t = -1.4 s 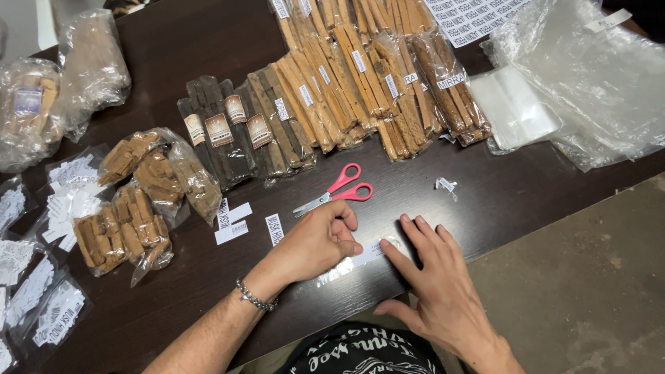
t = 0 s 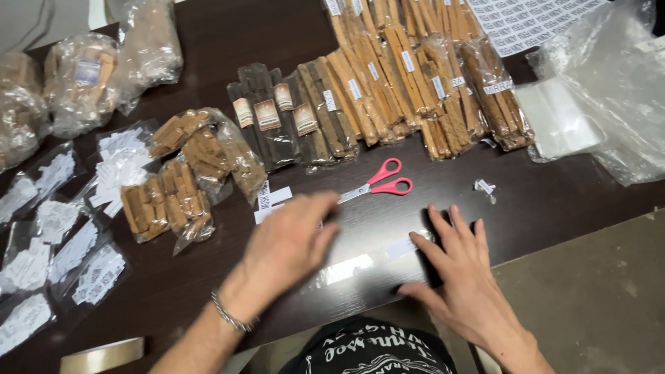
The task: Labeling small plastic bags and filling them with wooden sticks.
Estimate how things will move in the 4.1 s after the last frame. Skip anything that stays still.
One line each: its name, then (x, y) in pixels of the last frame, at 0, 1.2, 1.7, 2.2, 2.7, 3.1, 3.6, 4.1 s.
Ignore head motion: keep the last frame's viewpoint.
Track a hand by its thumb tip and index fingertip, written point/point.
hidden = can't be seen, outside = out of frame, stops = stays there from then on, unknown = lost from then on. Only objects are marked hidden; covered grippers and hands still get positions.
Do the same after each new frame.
strip of clear tape: (372, 259) (373, 253) (379, 251) (380, 250) stops
white paper label: hidden (352, 252) (360, 252) (367, 255) stops
left hand: (336, 230)/(338, 210) (356, 252)/(358, 251) (361, 249)/(362, 254) (370, 255)/(366, 248) (370, 257)/(363, 250) (368, 256)/(362, 252) (363, 255)/(357, 256) (331, 263)/(358, 257)
right hand: (402, 288)/(411, 238) (411, 246)/(418, 234) (412, 246)/(419, 234) stops

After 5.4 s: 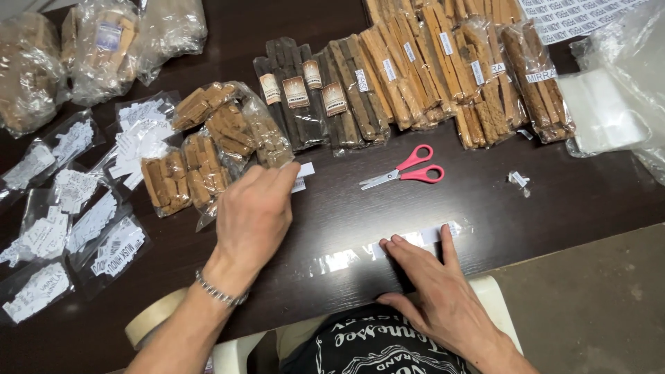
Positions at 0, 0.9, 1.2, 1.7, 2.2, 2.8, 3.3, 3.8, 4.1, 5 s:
white paper label: hidden (352, 253) (351, 254) (352, 254) (353, 253) (348, 254) (336, 257) stops
white paper label: (304, 169) (304, 169) (304, 169) (304, 169) (304, 169) (304, 169) (304, 169) (307, 174) (309, 178) (170, 215)
left hand: (276, 183)/(293, 175) (351, 253)/(345, 252) (348, 254)/(343, 259) (346, 255)/(342, 262) (344, 257)/(336, 259) (330, 266)/(337, 268) (284, 218)/(293, 233) (305, 158)/(307, 170) (298, 178)/(307, 159) (157, 221)/(163, 226)
right hand: (380, 299)/(386, 242) (381, 295)/(387, 244) (380, 295)/(386, 243) (380, 294)/(387, 243) (381, 294)/(386, 243) (385, 292)/(400, 227) (344, 323)/(348, 255) (344, 321)/(347, 256) (343, 320)/(347, 256) (345, 315)/(351, 253)

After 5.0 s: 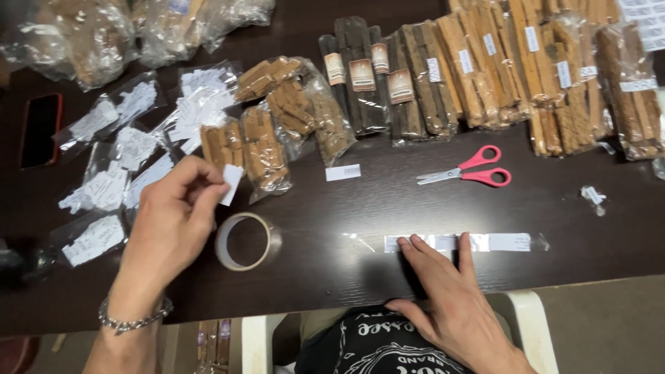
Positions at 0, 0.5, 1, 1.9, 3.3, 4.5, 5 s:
roll of clear tape: (248, 242) (238, 246) (223, 264) (161, 275) hidden (157, 260) (157, 260)
strip of clear tape: (447, 243) (445, 244) (441, 244) (434, 243) stops
white paper label: (231, 184) (212, 218) (192, 248) (122, 271) (359, 250) stops
left hand: (222, 188)/(227, 194) (223, 234)/(214, 236) (194, 259)/(196, 259) (128, 283)/(134, 281) (355, 247)/(364, 243) (341, 243)/(352, 228) (346, 264)/(339, 227)
right hand: (390, 307)/(405, 246) (393, 307)/(406, 246) (398, 301)/(411, 243) (397, 296)/(410, 239) (399, 292)/(412, 237) (400, 289)/(413, 236) (414, 284)/(429, 230)

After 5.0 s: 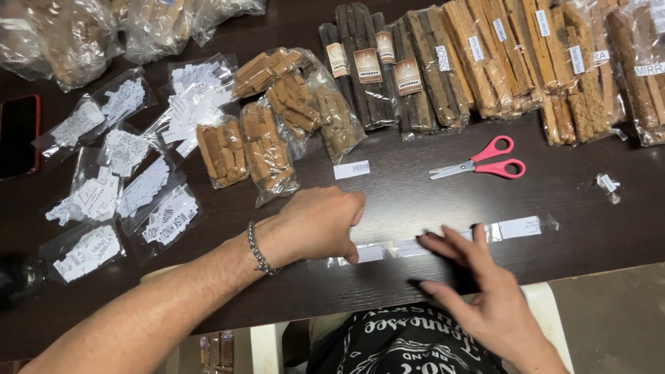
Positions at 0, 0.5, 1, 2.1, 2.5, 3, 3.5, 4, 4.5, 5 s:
strip of clear tape: (445, 240) (439, 243) (440, 242) (442, 243) (441, 242) (440, 240) (441, 241) (441, 241) (436, 242) (430, 244)
white paper label with barcode: (351, 169) (351, 169) (363, 167) (344, 189) (344, 190) (338, 189) (332, 188) (326, 187) (308, 255) (312, 258)
left hand: (356, 266)/(348, 228) (356, 262)/(347, 226) (337, 173)/(341, 183) (321, 190)/(335, 200) (326, 208)/(328, 207) (328, 185)/(341, 189) (323, 179)/(331, 191) (344, 200)/(333, 202) (319, 261)/(319, 255) (312, 251)/(318, 254)
right hand: (430, 284)/(443, 228) (359, 333)/(365, 259) (360, 326)/(365, 257) stops

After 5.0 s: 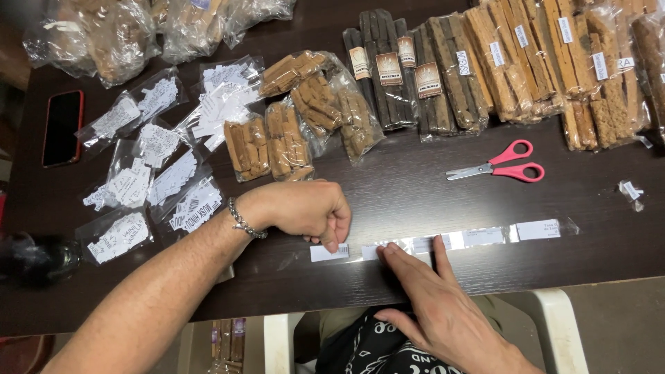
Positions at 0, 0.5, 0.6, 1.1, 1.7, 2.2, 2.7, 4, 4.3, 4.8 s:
pink-handled scissors: (496, 167) (496, 167) (496, 167) (496, 167) (496, 167) (496, 167) (496, 167) (592, 266) (580, 251) (626, 205)
roll of clear tape: (226, 274) (226, 274) (226, 274) (226, 274) (226, 274) (226, 274) (226, 274) (226, 274) (215, 228) (241, 267)
strip of clear tape: (447, 242) (445, 242) (445, 242) (445, 242) (445, 242) (445, 241) (443, 244) (426, 246) (424, 244) (476, 225)
white paper label with small print: (538, 230) (538, 230) (538, 230) (538, 230) (538, 230) (538, 230) (538, 230) (534, 238) (533, 234) (579, 202)
white paper label: (483, 237) (483, 237) (483, 237) (483, 237) (483, 237) (483, 237) (483, 237) (483, 237) (483, 237) (527, 212)
white paper label: (428, 244) (428, 244) (428, 244) (428, 244) (428, 244) (428, 244) (428, 244) (428, 244) (428, 244) (476, 222)
white paper label: (373, 251) (373, 251) (373, 251) (373, 251) (373, 251) (373, 251) (373, 251) (373, 251) (373, 251) (423, 234)
white paper label with barcode: (329, 252) (330, 255) (331, 255) (332, 256) (332, 257) (332, 256) (333, 257) (327, 242) (323, 240) (374, 239)
left hand: (330, 245)/(336, 247) (336, 255)/(333, 241) (336, 255)/(332, 242) (336, 255)/(333, 243) (333, 262)/(324, 240) (348, 270)/(319, 236) (348, 269)/(325, 236) (310, 242)/(290, 231) (232, 270)/(221, 242) (235, 261)/(258, 256)
right hand: (376, 317)/(384, 250) (377, 317)/(384, 250) (377, 316)/(384, 250) (377, 316)/(384, 250) (379, 313)/(386, 249) (383, 313)/(394, 245) (521, 193)/(531, 149) (552, 281)/(561, 243) (549, 262)/(568, 235) (600, 213)/(613, 188)

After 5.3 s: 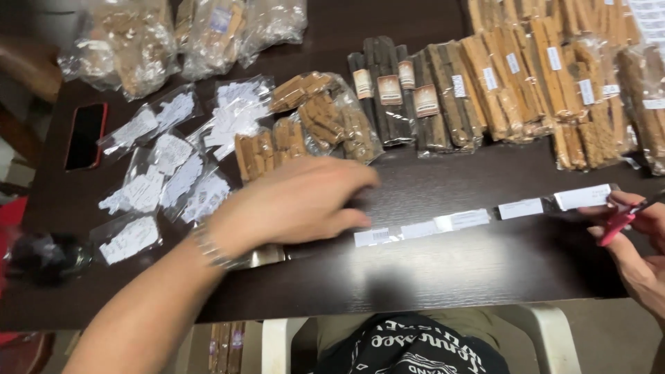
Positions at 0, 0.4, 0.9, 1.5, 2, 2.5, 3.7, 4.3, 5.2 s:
pink-handled scissors: (629, 214) (656, 204) (627, 262) (384, 295) (350, 270) (348, 269) (453, 286) (522, 250) (499, 238)
strip of clear tape: (478, 217) (485, 208) (466, 218) (462, 210) (454, 211) (454, 211) (469, 206) (463, 206) (453, 205)
white paper label with small print: (583, 196) (598, 186) (556, 190) stops
white paper label: (521, 209) (532, 200) (505, 201) stops
white paper label: (470, 218) (477, 209) (458, 210) stops
white paper label: (419, 230) (428, 219) (420, 234) (421, 221) (412, 220) (411, 221) (422, 216) (410, 214) (403, 213)
white paper label with barcode: (372, 237) (372, 232) (372, 232) (372, 232) (372, 232) (372, 232) (383, 224) (366, 220) (350, 218)
left hand: (370, 227)/(370, 193) (425, 231)/(419, 206) (397, 244)/(418, 241) (410, 230)/(425, 222) (414, 232)/(424, 225) (413, 231)/(423, 225) (394, 229)/(439, 210) (398, 217)/(417, 179) (404, 185)/(405, 156)
right hand: (594, 227)/(611, 197) (609, 224)/(635, 184) (580, 287)/(579, 250) (384, 327)/(389, 333) (351, 295)/(355, 303) (349, 300)/(356, 304) (444, 336)/(435, 293) (570, 257)/(558, 257) (342, 255)/(316, 234)

